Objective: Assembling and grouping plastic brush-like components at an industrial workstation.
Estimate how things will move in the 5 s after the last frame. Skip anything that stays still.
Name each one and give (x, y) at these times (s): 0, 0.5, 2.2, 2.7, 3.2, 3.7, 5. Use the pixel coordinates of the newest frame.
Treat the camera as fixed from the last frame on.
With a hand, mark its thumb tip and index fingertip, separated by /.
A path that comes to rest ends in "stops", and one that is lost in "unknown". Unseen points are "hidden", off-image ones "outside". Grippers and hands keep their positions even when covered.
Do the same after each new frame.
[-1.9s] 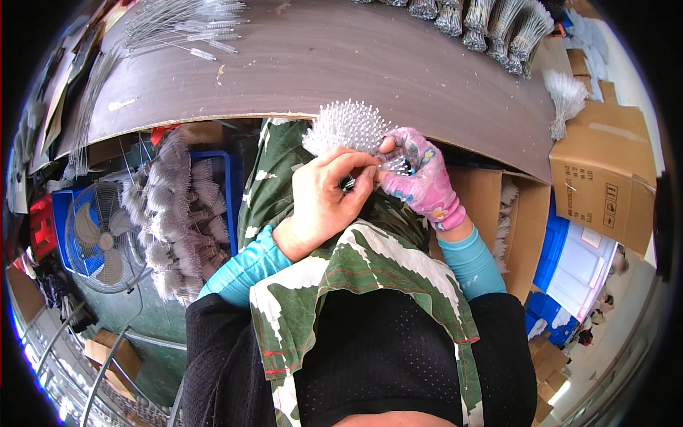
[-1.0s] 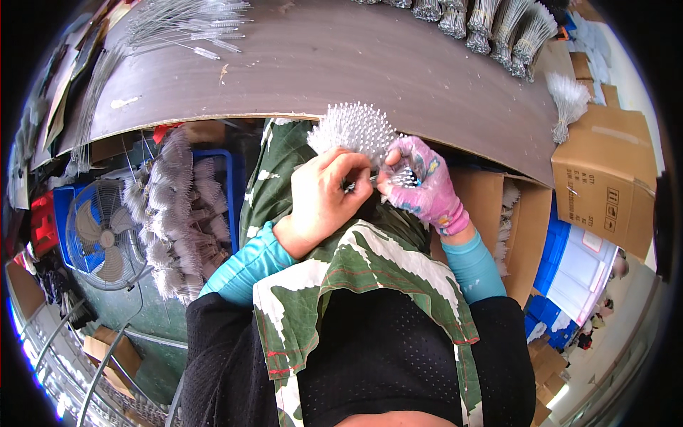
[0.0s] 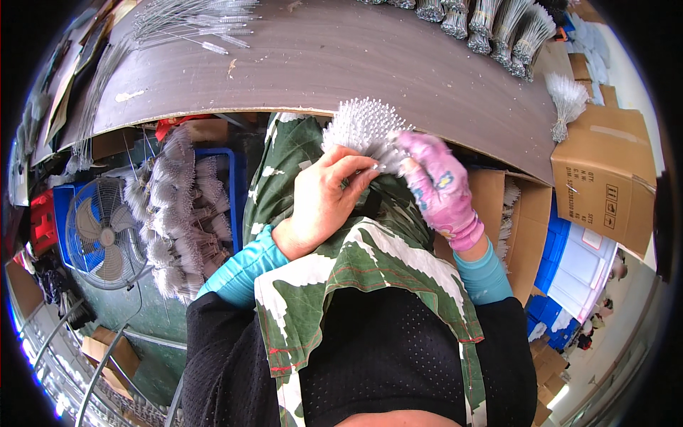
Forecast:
bundle of white wire brushes: (365, 132) (366, 134) (357, 132) (351, 139) (358, 143) (355, 139) (366, 149)
small blue-handled scissors: (417, 173) (430, 179) (420, 139) (405, 146) (435, 149) (401, 165) (400, 179)
single thin wire brush: (379, 168) (393, 176) (386, 177) hidden hidden hidden hidden
left hand: (368, 174)/(368, 164) (387, 186)/(379, 178) (381, 181)/(380, 174) outside (240, 100)/(237, 88) (382, 177)/(375, 151) (357, 157)/(357, 145)
right hand: (405, 168)/(395, 142) (408, 194)/(406, 175) (406, 137)/(403, 122) (389, 146)/(388, 122) (421, 148)/(415, 137) (383, 168)/(379, 154) (402, 175)/(396, 187)

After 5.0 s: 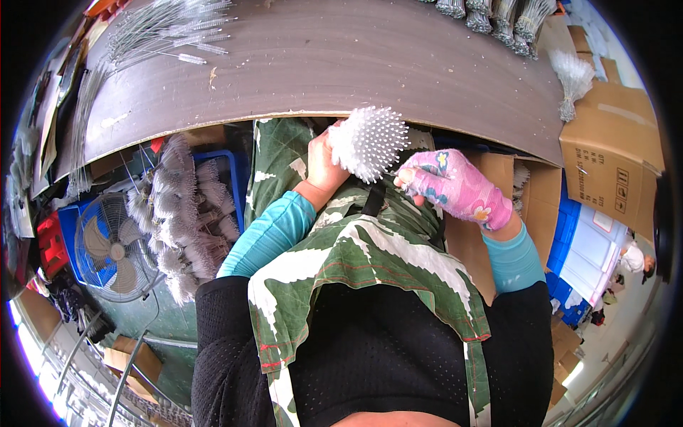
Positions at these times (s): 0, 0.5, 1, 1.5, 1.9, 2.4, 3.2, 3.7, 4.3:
small blue-handled scissors: (406, 178) (408, 172) (408, 167) (417, 148) (410, 140) (410, 146) (402, 150) (421, 141) (416, 116)
left hand: (359, 151)/(359, 139) (362, 149)/(357, 136) (364, 150)/(357, 136) (365, 149)/(362, 139) (364, 153)/(362, 143) (364, 154)/(359, 141) (368, 152)/(361, 136) (370, 152)/(367, 136) (376, 157)/(384, 141)
right hand: (407, 175)/(402, 186) (402, 170)/(415, 170) (407, 164)/(418, 157) (419, 144)/(424, 150) (406, 135)/(424, 147) (408, 145)/(423, 155) (399, 148)/(417, 148) (420, 131)/(430, 154) (417, 101)/(418, 123)

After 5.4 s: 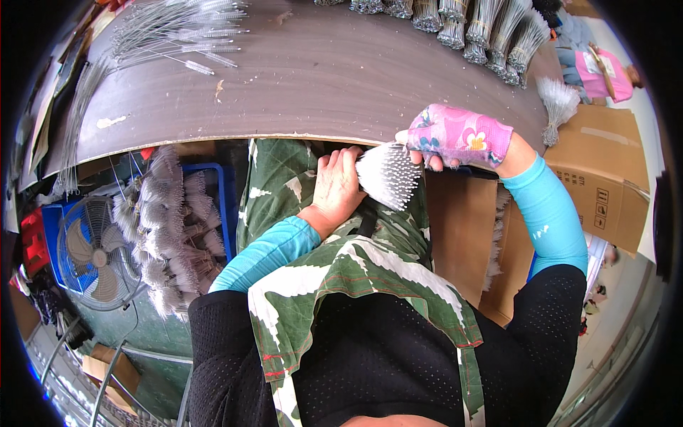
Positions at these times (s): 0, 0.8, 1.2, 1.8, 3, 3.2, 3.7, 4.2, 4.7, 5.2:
bundle of white wire brushes: (385, 176) (379, 170) (385, 162) (359, 164) (359, 164) (360, 163) (363, 161) (365, 159) stops
small blue-handled scissors: (409, 145) (430, 134) (427, 157) (397, 158) (409, 169) (409, 172) (410, 185) (395, 194) (395, 194) (432, 173)
left hand: (360, 184)/(359, 150) (372, 183)/(367, 145) (373, 204)/(382, 163) (366, 182)/(371, 155) (359, 180)/(362, 164) (358, 182)/(362, 168) (360, 179)/(362, 163) (363, 177)/(359, 155) (363, 177)/(359, 154) (372, 183)/(375, 157)
right hand: (401, 140)/(423, 159) (433, 133)/(423, 138) (411, 208)/(399, 128) (363, 194)/(386, 135) (409, 170)/(424, 169) (410, 170)/(423, 169) (413, 182)/(420, 196) (398, 196)/(411, 193) (396, 197)/(412, 192) (443, 186)/(428, 173)

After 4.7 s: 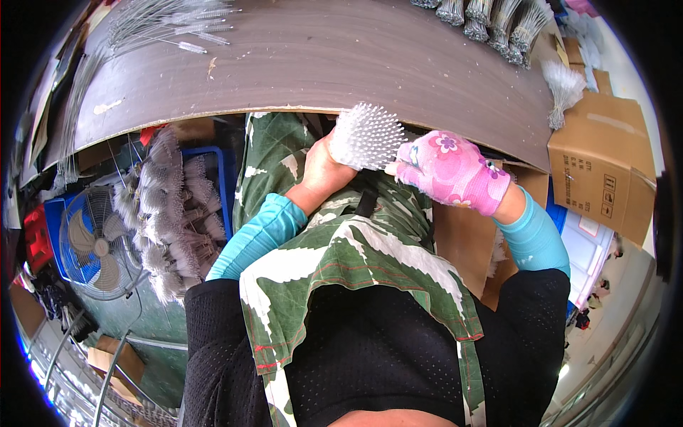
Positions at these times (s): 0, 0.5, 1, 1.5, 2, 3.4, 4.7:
bundle of white wire brushes: (365, 138) (368, 138) (368, 123) (353, 132) stops
small blue-handled scissors: (395, 170) (433, 145) (413, 130) (425, 135) (407, 157) (402, 156) (408, 138)
left hand: (363, 155)/(359, 132) (371, 160)/(374, 133) (380, 170)/(349, 109) (357, 149)/(360, 140) (350, 147)/(354, 138) (354, 150)/(352, 137) (352, 150)/(357, 142)
right hand: (396, 172)/(413, 168) (443, 157)/(428, 146) (370, 156)/(405, 95) (428, 142)/(417, 118) (407, 148)/(402, 171) (405, 156)/(422, 157) (406, 135)/(419, 157)

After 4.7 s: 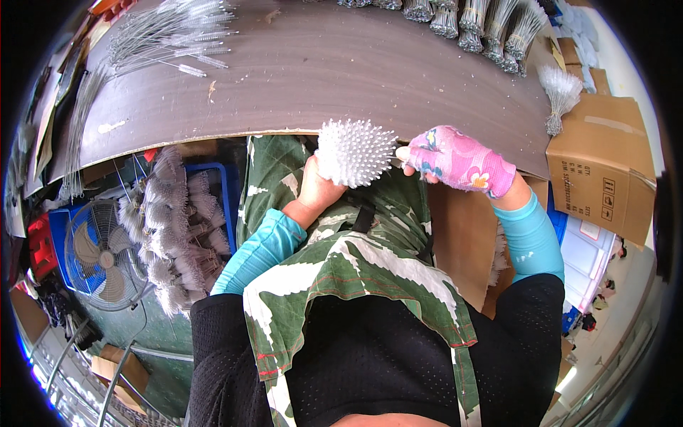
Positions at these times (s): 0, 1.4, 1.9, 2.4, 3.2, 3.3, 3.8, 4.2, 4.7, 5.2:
bundle of white wire brushes: (354, 153) (344, 149) (346, 149) (352, 156) (359, 159) (355, 155) (341, 157) (343, 156) (351, 155) (340, 155)
small blue-handled scissors: (403, 157) (403, 159) (403, 156) (518, 72) (415, 76) (435, 116) (414, 141) (399, 145) (399, 158) (397, 162)
single thin wire brush: hidden hidden (386, 134) (410, 47) hidden hidden hidden hidden hidden hidden
left hand: (351, 168)/(355, 159) (363, 173)/(360, 150) (370, 184)/(360, 147) (367, 186)/(359, 157) (365, 182)/(364, 156) (365, 181)/(364, 152) (362, 193)/(363, 160) (363, 192)/(361, 150) (377, 184)/(365, 143) (354, 172)/(358, 141)
right hand: (401, 154)/(415, 174) (375, 180)/(390, 120) (393, 159)/(388, 146) (546, 35)/(537, 41) (394, 52)/(375, 50) (420, 92)/(408, 88) (397, 142)/(392, 136) (381, 151)/(374, 136) (375, 148)/(378, 130) (384, 145)/(375, 134)

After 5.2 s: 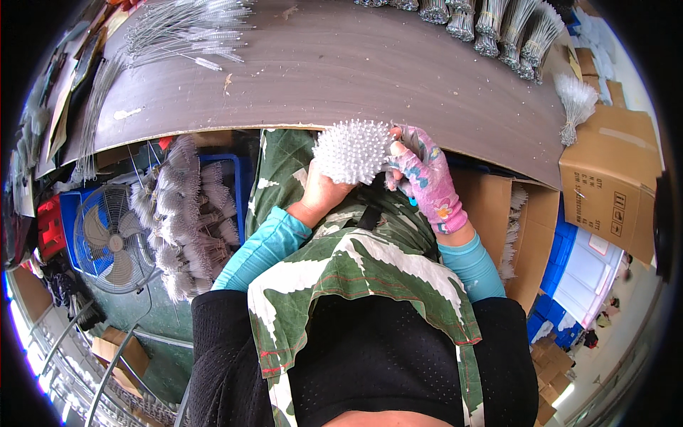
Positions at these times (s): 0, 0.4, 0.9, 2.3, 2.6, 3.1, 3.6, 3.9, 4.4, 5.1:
bundle of white wire brushes: (353, 152) (355, 149) (361, 140) (356, 137) (360, 141) (378, 145) (368, 142) (356, 142) (356, 143) (366, 150)
small blue-handled scissors: (409, 162) (410, 136) (434, 125) (412, 133) (384, 98) (335, 48) (429, 101) (419, 119) (400, 137) (412, 151)
single thin wire brush: hidden hidden hidden (389, 145) (457, 93) (247, 25) (237, 44) stops
left hand: (367, 170)/(372, 140) (374, 178)/(370, 149) (374, 176)/(369, 148) (375, 170)/(363, 144) (373, 180)/(359, 148) (384, 181)/(367, 137) (377, 173)/(369, 147) (373, 174)/(362, 146) (375, 177)/(368, 148) (375, 182)/(367, 148)
right hand: (396, 144)/(388, 133) (399, 134)/(400, 122) (416, 129)/(411, 116) (400, 135)/(406, 123) (537, 50)/(533, 53) (315, 15)/(307, 20) (408, 104)/(404, 92) (399, 129)/(397, 117) (398, 148)/(393, 127) (410, 160)/(405, 143)

